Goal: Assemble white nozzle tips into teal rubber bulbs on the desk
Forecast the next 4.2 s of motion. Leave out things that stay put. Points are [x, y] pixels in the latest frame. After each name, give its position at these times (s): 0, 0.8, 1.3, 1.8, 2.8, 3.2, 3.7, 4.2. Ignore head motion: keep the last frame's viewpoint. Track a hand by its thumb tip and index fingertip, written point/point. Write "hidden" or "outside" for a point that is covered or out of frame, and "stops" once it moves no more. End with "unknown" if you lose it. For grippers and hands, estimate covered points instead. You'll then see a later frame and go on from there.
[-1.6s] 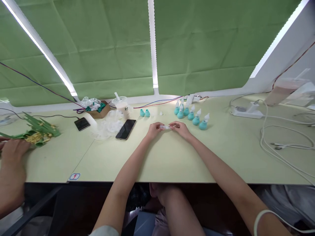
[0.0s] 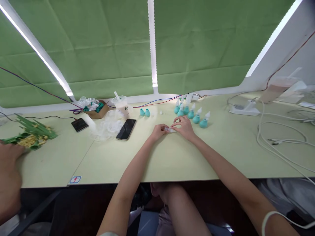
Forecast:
white nozzle with clear collar: [168, 130] [168, 129] [169, 129] [170, 127] [170, 128] [169, 128] [172, 125] [174, 124]
left hand: [169, 132]/[169, 129] [170, 132]/[170, 129] [171, 129]/[171, 128] [172, 128]/[170, 126] [170, 126]/[168, 129] [169, 127]/[168, 129] [157, 120]/[155, 115] [150, 111]/[149, 110]

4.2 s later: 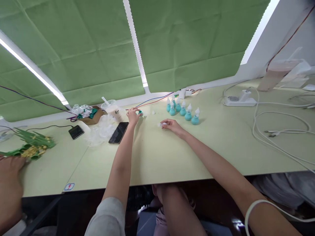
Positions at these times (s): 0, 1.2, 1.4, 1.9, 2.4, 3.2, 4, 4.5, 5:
white nozzle with clear collar: [163, 125] [164, 125] [164, 126] [164, 127] [163, 128] [163, 129] [155, 118] [166, 116] [163, 115]
teal rubber bulb: [139, 113] [154, 128] [155, 128] [155, 129] [156, 130] [156, 131] [155, 128] [163, 125] [163, 124]
left hand: [141, 113]/[140, 112] [159, 129]/[158, 126] [160, 129]/[158, 127] [160, 129]/[159, 127] [162, 131]/[160, 129] [163, 131]/[161, 130] [153, 122]/[159, 122] [145, 120]/[145, 118] [143, 120]/[144, 119]
right hand: [161, 126]/[161, 123] [162, 127]/[162, 124] [161, 127]/[161, 125] [162, 127]/[161, 125] [162, 129]/[161, 128] [161, 130]/[160, 129] [157, 130]/[155, 118] [161, 126]/[162, 125] [162, 127]/[162, 123]

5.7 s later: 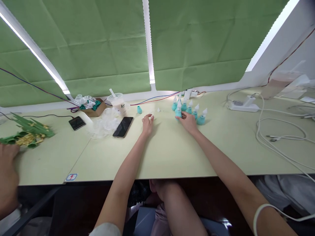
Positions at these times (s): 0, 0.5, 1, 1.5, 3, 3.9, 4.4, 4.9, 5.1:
clear nozzle collar: [150, 118] [152, 118] [153, 118] [152, 118] [149, 118] [155, 120] [164, 125] [166, 125] [167, 126]
small white nozzle tip: [158, 109] [158, 109] [158, 109] [158, 109] [152, 117] [159, 118] [166, 125] [168, 125] [169, 126]
left hand: [152, 116]/[152, 115] [154, 117]/[154, 116] [155, 118]/[154, 116] [155, 118]/[154, 116] [152, 117]/[152, 115] [158, 122]/[155, 119] [166, 127]/[165, 124] [165, 126]/[166, 124] [168, 126]/[169, 126]
right hand: [177, 116]/[178, 114] [181, 116]/[182, 113] [181, 115]/[183, 112] [181, 116]/[186, 107] [153, 118]/[153, 118] [159, 117]/[159, 117] [165, 123]/[166, 124] [167, 125]/[167, 123] [169, 126]/[169, 124]

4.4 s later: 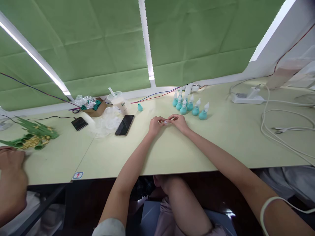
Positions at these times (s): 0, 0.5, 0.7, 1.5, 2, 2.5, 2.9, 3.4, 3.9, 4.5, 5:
right hand: [167, 120]/[167, 120] [168, 122]/[168, 120] [170, 123]/[170, 121] [171, 120]/[171, 118] [172, 120]/[171, 119] [172, 121]/[174, 117] [172, 120]/[172, 115] [172, 120]/[171, 116] [169, 119]/[168, 115] stops

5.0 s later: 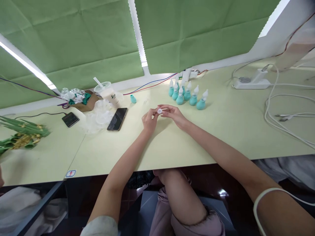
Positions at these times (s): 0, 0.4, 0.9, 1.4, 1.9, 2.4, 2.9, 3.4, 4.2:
clear nozzle collar: [160, 111] [162, 108] [163, 112] [161, 112] [162, 112] [161, 113] [162, 114] [162, 117] [151, 112]
small white nozzle tip: [160, 111] [162, 108] [163, 112] [161, 111] [160, 112] [160, 113] [161, 114] [163, 117] [155, 111]
left hand: [158, 112]/[159, 110] [161, 112]/[162, 105] [145, 106]/[140, 99] [147, 99]/[147, 97] [159, 115]/[157, 113] [159, 114]/[158, 113] [160, 114]/[159, 113] [160, 117]/[160, 116] [150, 112]/[150, 110]
right hand: [163, 112]/[159, 109] [164, 109]/[160, 109] [161, 111]/[162, 111] [161, 113]/[161, 112] [163, 112]/[161, 110] [161, 113]/[161, 112] [161, 114]/[163, 114] [165, 117]/[165, 118] [161, 108]/[160, 108]

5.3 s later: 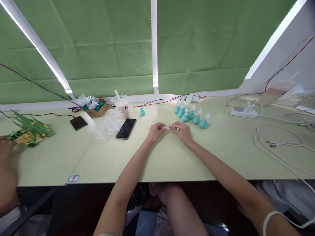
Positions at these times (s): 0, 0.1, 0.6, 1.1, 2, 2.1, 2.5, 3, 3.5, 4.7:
left hand: [165, 130]/[165, 127] [167, 130]/[166, 128] [168, 131]/[167, 128] [169, 131]/[167, 128] [170, 128]/[169, 126] [171, 129]/[170, 126] [168, 128]/[169, 125] [165, 128]/[170, 127] [163, 128]/[168, 125] [155, 118]/[151, 108]

